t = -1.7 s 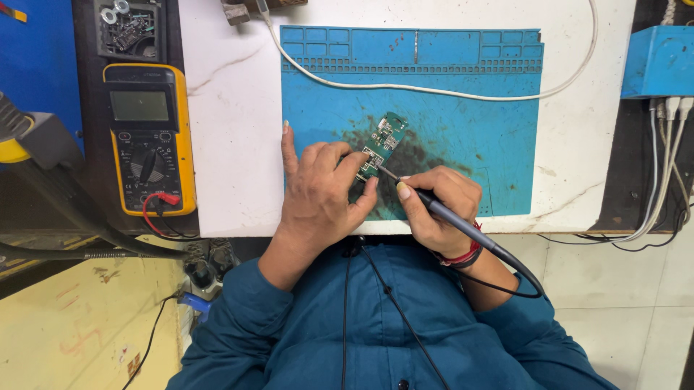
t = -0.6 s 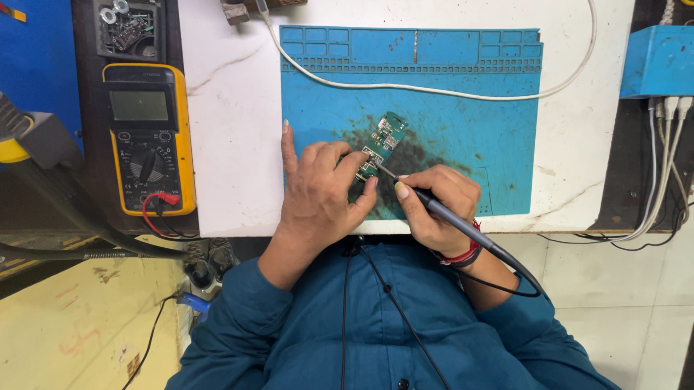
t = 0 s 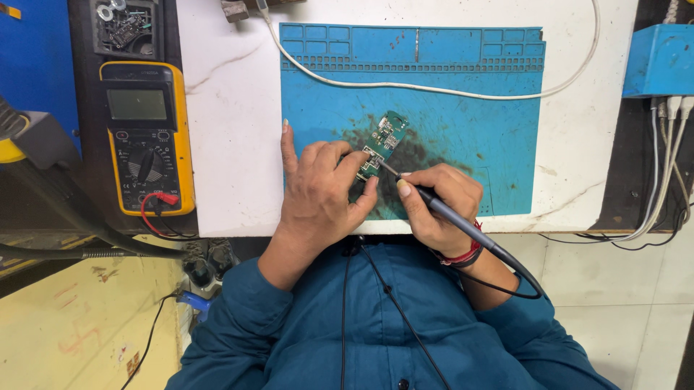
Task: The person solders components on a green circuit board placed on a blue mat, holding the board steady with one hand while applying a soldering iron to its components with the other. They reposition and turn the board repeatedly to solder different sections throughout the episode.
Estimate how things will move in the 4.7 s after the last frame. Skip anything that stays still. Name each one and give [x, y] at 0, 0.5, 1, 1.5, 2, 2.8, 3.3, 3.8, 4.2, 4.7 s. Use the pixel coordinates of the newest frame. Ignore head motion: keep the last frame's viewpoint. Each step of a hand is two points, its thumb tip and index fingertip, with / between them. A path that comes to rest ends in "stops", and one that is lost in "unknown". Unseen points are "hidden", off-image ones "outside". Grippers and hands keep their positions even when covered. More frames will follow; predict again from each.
grey soldering iron: [442, 208] [460, 197] [485, 183] [499, 180] [443, 204] stops
right hand: [400, 182]/[408, 178] [427, 166]/[434, 157] [446, 144]/[453, 148] [461, 145]/[464, 154] [402, 177]/[406, 179] [397, 178]/[403, 182] stops

